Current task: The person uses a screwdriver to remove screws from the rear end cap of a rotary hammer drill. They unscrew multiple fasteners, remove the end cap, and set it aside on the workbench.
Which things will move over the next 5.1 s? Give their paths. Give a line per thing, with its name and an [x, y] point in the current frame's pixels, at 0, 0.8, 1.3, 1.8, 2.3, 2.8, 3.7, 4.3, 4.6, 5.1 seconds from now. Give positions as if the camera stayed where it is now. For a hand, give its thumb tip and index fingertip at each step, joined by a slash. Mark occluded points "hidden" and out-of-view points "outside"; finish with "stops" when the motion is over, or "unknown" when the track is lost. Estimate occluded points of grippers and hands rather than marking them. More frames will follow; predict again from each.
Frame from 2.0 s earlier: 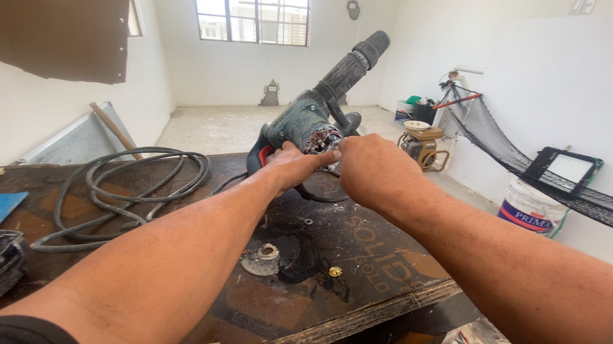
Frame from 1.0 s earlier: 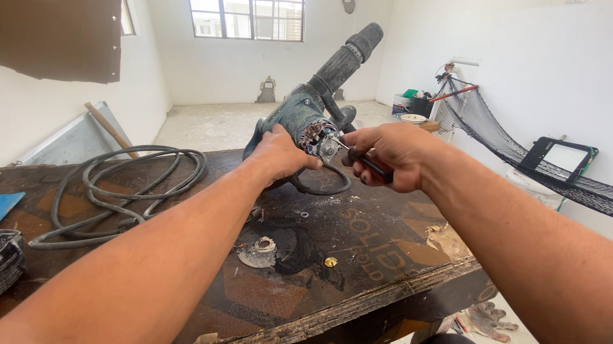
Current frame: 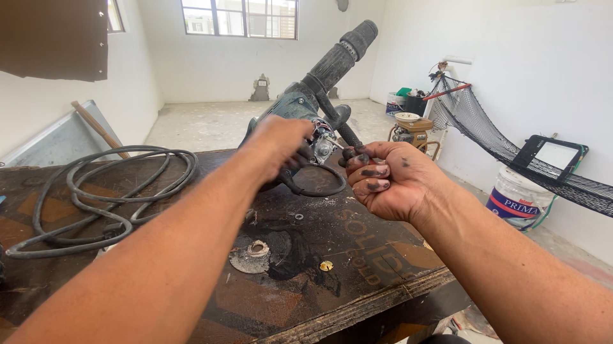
black and red screwdriver: [352, 155] [342, 145] [346, 152] [344, 146] [351, 152] [335, 141] [354, 166] [348, 154] [353, 153] [343, 151]
left hand: [311, 135]/[311, 149] [297, 174]/[275, 148] [297, 176]/[276, 149] [298, 175]/[274, 149] [296, 175]/[274, 149] [297, 174]/[276, 150] [329, 134]/[332, 137] [302, 155]/[271, 133] [325, 155]/[270, 138] [329, 155]/[274, 140]
right hand: [360, 150]/[359, 156] [354, 148]/[364, 150] [350, 146]/[346, 160] [359, 139]/[356, 146] [350, 144]/[349, 157] [348, 157]/[351, 162] [358, 157]/[355, 167] [350, 149]/[345, 171] [353, 158]/[355, 154] [352, 163]/[358, 160]

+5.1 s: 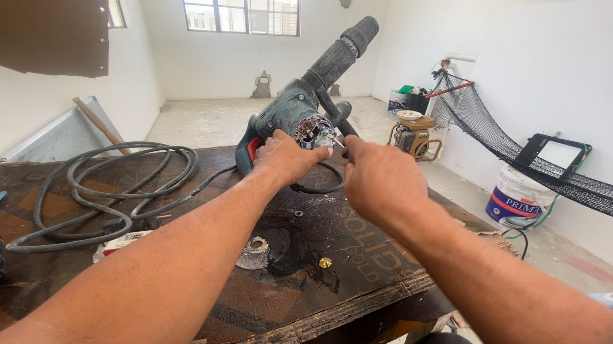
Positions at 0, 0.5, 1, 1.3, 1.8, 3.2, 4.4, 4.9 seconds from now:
black and red screwdriver: [346, 150] [353, 148] [349, 151] [351, 148] [344, 155] [362, 163] [349, 155] [355, 158]
left hand: [332, 154]/[277, 139] [332, 149]/[277, 140] [332, 146]/[278, 140] [334, 145]/[279, 141] [329, 146]/[284, 145] [339, 137]/[342, 144] [303, 146]/[263, 134] [328, 160]/[274, 141]
right hand: [355, 163]/[361, 159] [355, 142]/[347, 153] [350, 154]/[355, 164] [354, 142]/[345, 151] [345, 159]/[346, 167] [366, 151]/[360, 161] [353, 151]/[354, 165] [362, 151]/[351, 159]

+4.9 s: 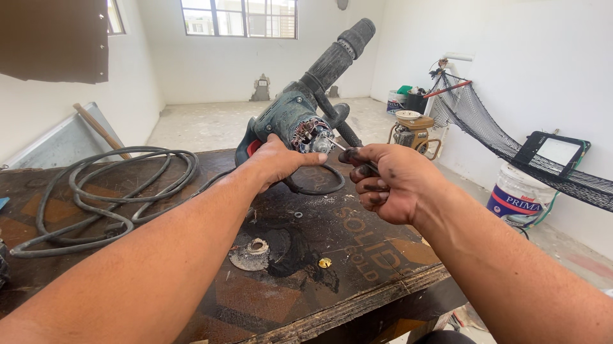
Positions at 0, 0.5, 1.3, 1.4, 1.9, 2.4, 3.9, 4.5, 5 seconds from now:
black and red screwdriver: [353, 157] [347, 149] [352, 154] [352, 153] [351, 153] [347, 159] [348, 149] [350, 153] [342, 149]
left hand: [326, 159]/[273, 142] [332, 150]/[277, 146] [330, 143]/[275, 143] [330, 142]/[276, 142] [330, 143]/[278, 146] [344, 140]/[346, 153] [323, 165]/[274, 143] [324, 160]/[275, 141] [317, 152]/[282, 142]
right hand: [360, 150]/[349, 159] [353, 155]/[347, 156] [360, 150]/[343, 148] [357, 148]/[344, 148] [355, 174]/[347, 179] [353, 156]/[354, 148] [359, 158]/[359, 166] [351, 145]/[342, 156] [357, 148]/[356, 166]

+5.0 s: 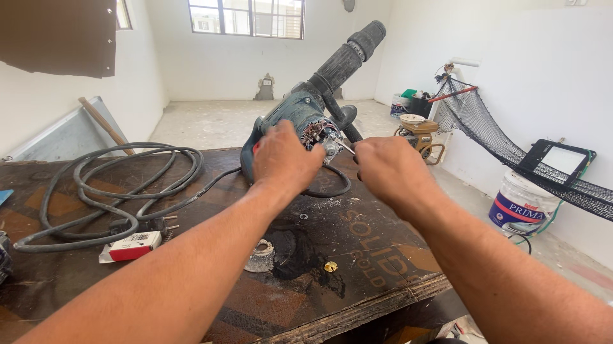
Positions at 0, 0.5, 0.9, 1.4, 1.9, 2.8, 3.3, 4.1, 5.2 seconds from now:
black and red screwdriver: [351, 151] [362, 158] [352, 151] [361, 151] [361, 157] [365, 162] [368, 158] [366, 152] [364, 159]
left hand: [324, 153]/[289, 142] [348, 140]/[348, 149] [299, 150]/[269, 136] [316, 172]/[281, 151] [313, 171]/[273, 147] [344, 139]/[346, 143] [341, 135]/[344, 141] stops
right hand: [366, 150]/[364, 168] [375, 152]/[370, 158] [366, 158]/[374, 164] [371, 147]/[361, 156] [370, 149]/[365, 164] [374, 158]/[367, 164] [377, 153]/[370, 162] [371, 163]/[372, 161] [371, 152]/[359, 162]

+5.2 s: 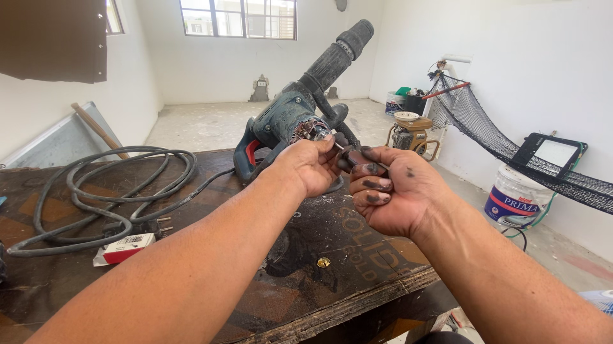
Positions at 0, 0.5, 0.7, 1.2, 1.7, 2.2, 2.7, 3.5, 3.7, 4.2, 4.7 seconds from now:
black and red screwdriver: [355, 156] [353, 153] [351, 159] [349, 153] [354, 160] [366, 161] [377, 165] [345, 180] stops
left hand: [331, 134]/[336, 138] [329, 132]/[333, 138] [327, 133]/[332, 137] [329, 130]/[331, 135] [330, 128]/[333, 135] [323, 129]/[343, 136] [349, 172]/[346, 186] [321, 162]/[312, 162] [303, 161]/[260, 132] [317, 176]/[273, 146] [325, 169]/[274, 148]
right hand: [363, 148]/[351, 158] [352, 165]/[359, 160] [363, 154]/[355, 163] [349, 164]/[361, 148] [358, 175]/[369, 169] [366, 175]/[373, 165] [376, 178]/[384, 176] [351, 179]/[349, 190] [351, 176]/[351, 189] [347, 182]/[351, 195] [346, 178]/[341, 191]

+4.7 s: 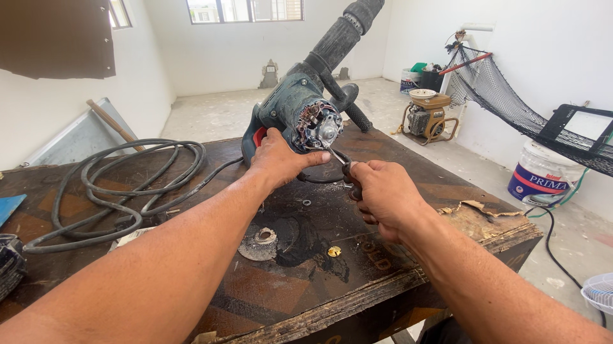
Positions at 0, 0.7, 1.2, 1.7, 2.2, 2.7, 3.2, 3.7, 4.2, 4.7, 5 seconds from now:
black and red screwdriver: [348, 169] [348, 170] [350, 169] [350, 166] [344, 164] [347, 163] [346, 164] [349, 169] [348, 166] [338, 161] [350, 167]
right hand: [352, 167]/[347, 180] [351, 167]/[347, 179] [358, 164]/[355, 179] [360, 160]/[352, 170] [348, 163]/[338, 174] [350, 164]/[350, 171] [345, 167]/[352, 164] [355, 161]/[340, 174] [352, 153]/[345, 171] [342, 167]/[353, 175] [357, 160]/[359, 167]

